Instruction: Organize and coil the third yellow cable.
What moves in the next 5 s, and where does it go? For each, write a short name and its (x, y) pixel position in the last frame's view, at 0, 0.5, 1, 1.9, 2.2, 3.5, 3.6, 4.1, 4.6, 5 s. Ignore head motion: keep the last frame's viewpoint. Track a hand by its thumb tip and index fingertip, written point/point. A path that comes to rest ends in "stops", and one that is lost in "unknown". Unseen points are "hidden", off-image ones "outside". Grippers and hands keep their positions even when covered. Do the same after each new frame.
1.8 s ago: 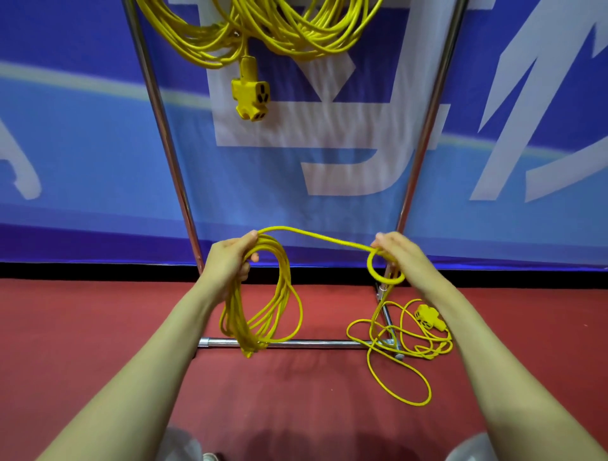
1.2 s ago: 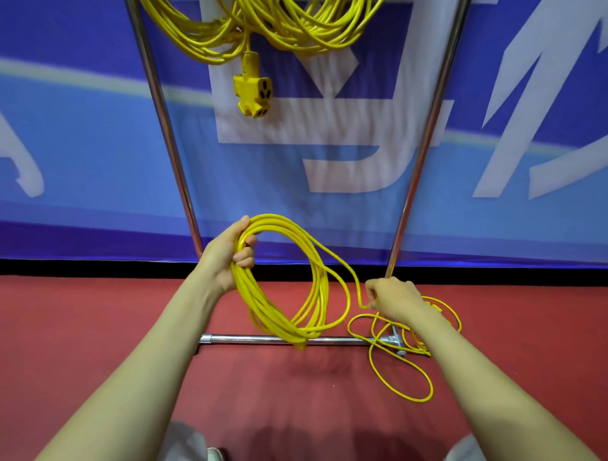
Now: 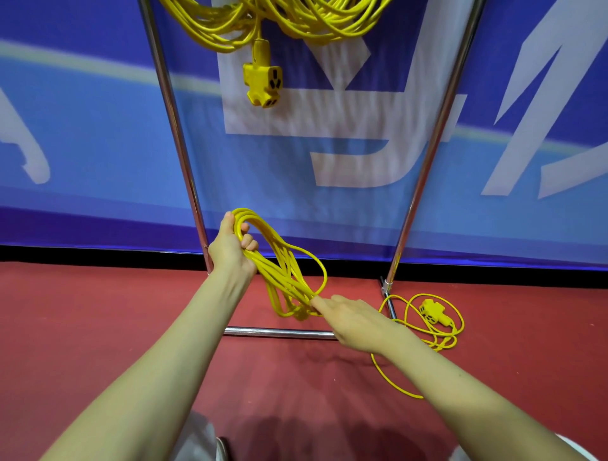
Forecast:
yellow extension cable: (283, 271) (288, 272) (298, 280) (308, 306) (314, 307) (318, 315) (317, 315) (328, 302) (300, 289) (287, 313)
left hand: (234, 213)/(242, 218) (243, 212)/(250, 216) (269, 214)/(274, 222) (319, 233)/(325, 255) (323, 235)/(329, 258) (339, 272)/(343, 242) (338, 262)/(341, 237) (328, 249)/(336, 221) (290, 234)/(299, 214) (319, 258)/(323, 257)
right hand: (334, 315)/(314, 305) (327, 297)/(334, 277) (308, 313)/(330, 286) (317, 285)/(326, 264) (312, 277)/(338, 258) (371, 258)/(376, 264) (370, 262)/(379, 270) (381, 278)/(379, 281) (382, 298)/(387, 300) (371, 240)/(374, 239)

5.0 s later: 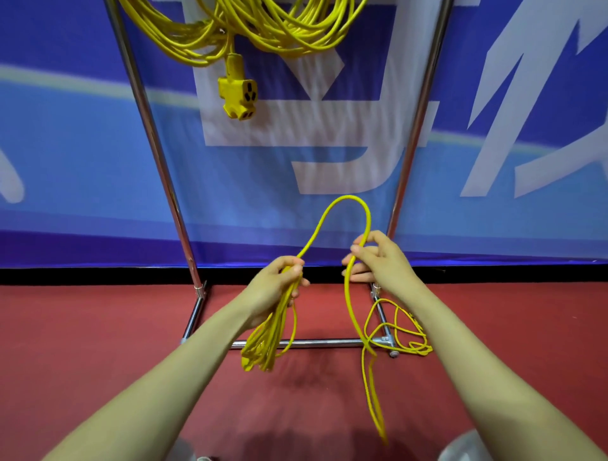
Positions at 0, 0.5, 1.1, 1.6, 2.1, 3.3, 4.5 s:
yellow extension cable: (271, 325) (309, 333) (271, 314) (279, 301) (273, 289) (287, 309) (297, 321)
left hand: (301, 267)/(305, 266) (322, 281)/(316, 270) (286, 258)/(282, 247) (256, 230)/(255, 223) (242, 227)/(234, 223) (270, 252)/(271, 232) (303, 289)/(309, 254)
right hand: (352, 247)/(355, 246) (332, 244)/(341, 240) (336, 273)/(332, 273) (382, 305)/(371, 304) (346, 330)/(331, 332) (303, 303)/(309, 284) (307, 299)/(329, 280)

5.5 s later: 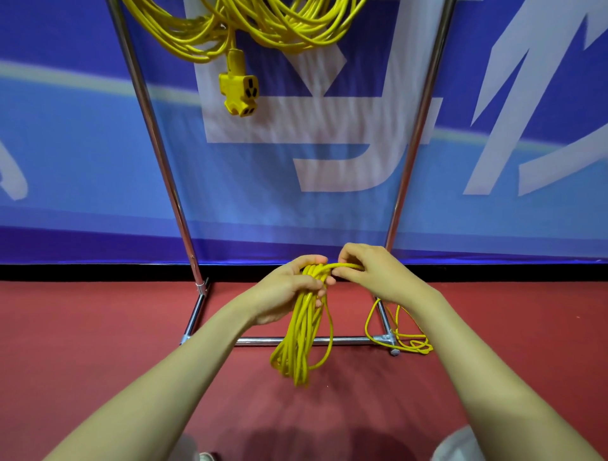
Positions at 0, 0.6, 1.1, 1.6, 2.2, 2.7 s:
yellow extension cable: (302, 325) (282, 321) (314, 329) (285, 312) (253, 333) (257, 324)
left hand: (323, 290)/(331, 262) (306, 270)/(310, 258) (330, 283)/(332, 268) (290, 252)/(290, 243) (280, 272)/(268, 260) (272, 268)/(263, 250)
right hand: (332, 271)/(344, 268) (352, 236)/(352, 240) (337, 233)/(334, 239) (347, 317)/(334, 323) (377, 271)/(371, 261) (378, 280)/(370, 272)

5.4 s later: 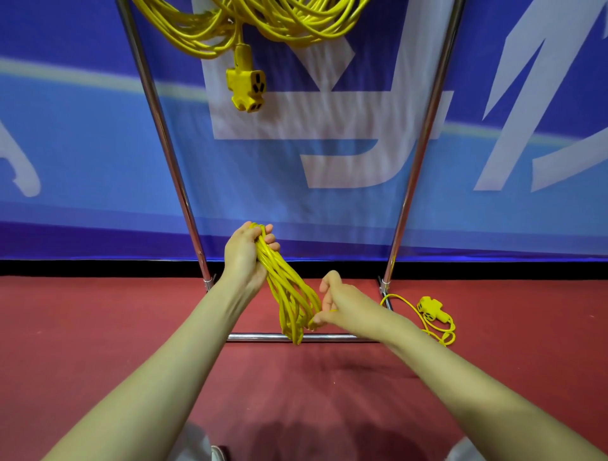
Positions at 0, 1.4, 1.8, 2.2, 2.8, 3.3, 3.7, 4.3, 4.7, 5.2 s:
yellow extension cable: (289, 287) (293, 300) (308, 311) (300, 310) (313, 314) (295, 283) (317, 319) (296, 298) (272, 308) (283, 296)
left hand: (263, 231)/(258, 230) (289, 238)/(286, 234) (317, 251)/(319, 240) (321, 242)/(324, 248) (330, 256)/(340, 241) (303, 229)/(306, 220) (340, 282)/(342, 260) (308, 244)/(305, 238) (296, 250)/(270, 218) (288, 228)/(298, 219)
right hand: (315, 319)/(320, 296) (315, 291)/(321, 267) (315, 270)/(339, 249) (340, 261)/(341, 238) (338, 268)/(348, 267) (369, 264)/(373, 266) (341, 239)/(345, 245) (320, 285)/(319, 293) (371, 276)/(372, 272) (378, 294)/(368, 290)

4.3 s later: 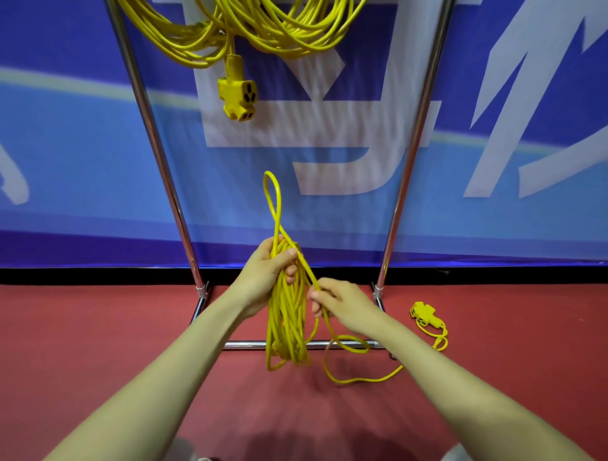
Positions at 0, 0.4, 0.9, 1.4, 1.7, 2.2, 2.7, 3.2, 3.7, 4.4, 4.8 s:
yellow extension cable: (287, 306) (264, 316) (275, 304) (279, 293) (273, 288) (267, 296) (270, 292) (278, 296) (285, 302) (286, 306) (280, 302)
left hand: (299, 251)/(296, 246) (287, 257)/(261, 226) (278, 236)/(289, 227) (248, 222)/(253, 216) (229, 218)/(232, 220) (207, 234)/(212, 237) (217, 233)/(219, 236) (238, 231)/(236, 235) (247, 229)/(250, 231) (255, 231)/(259, 233) (250, 231)/(253, 233)
right hand: (311, 292)/(310, 300) (362, 282)/(363, 279) (369, 301)/(359, 296) (338, 330)/(329, 329) (342, 328)/(327, 319) (337, 330)/(316, 331) (330, 317)/(321, 315) (346, 319)/(337, 300) (316, 304)/(310, 287) (305, 316)/(292, 284) (318, 298)/(307, 278)

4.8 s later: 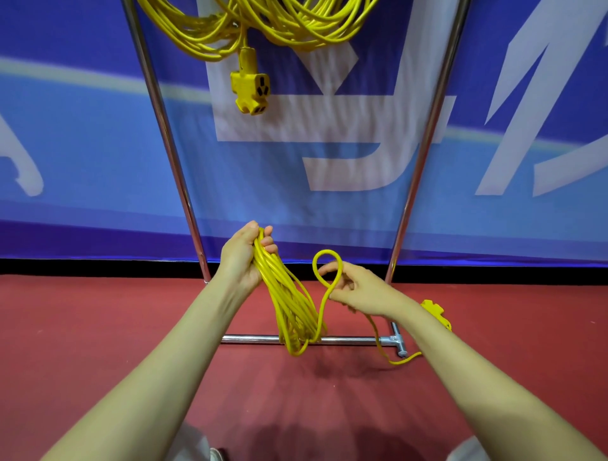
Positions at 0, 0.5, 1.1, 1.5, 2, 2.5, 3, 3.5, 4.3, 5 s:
yellow extension cable: (290, 297) (287, 313) (310, 323) (315, 319) (303, 304) (290, 320) (325, 319) (300, 297) (294, 312) (292, 275)
left hand: (261, 225)/(264, 228) (283, 239)/(283, 236) (317, 251)/(323, 258) (329, 250)/(341, 249) (318, 261)/(328, 234) (323, 281)/(320, 258) (342, 277)/(341, 258) (309, 239)/(310, 226) (306, 244)/(296, 241) (267, 201)/(276, 208)
right hand: (329, 293)/(318, 273) (327, 271)/(320, 268) (304, 259)/(309, 247) (327, 239)/(338, 230) (350, 279)/(355, 280) (356, 242)/(350, 246) (360, 224)/(353, 229) (336, 293)/(338, 309) (383, 288)/(383, 289) (382, 318)/(381, 310)

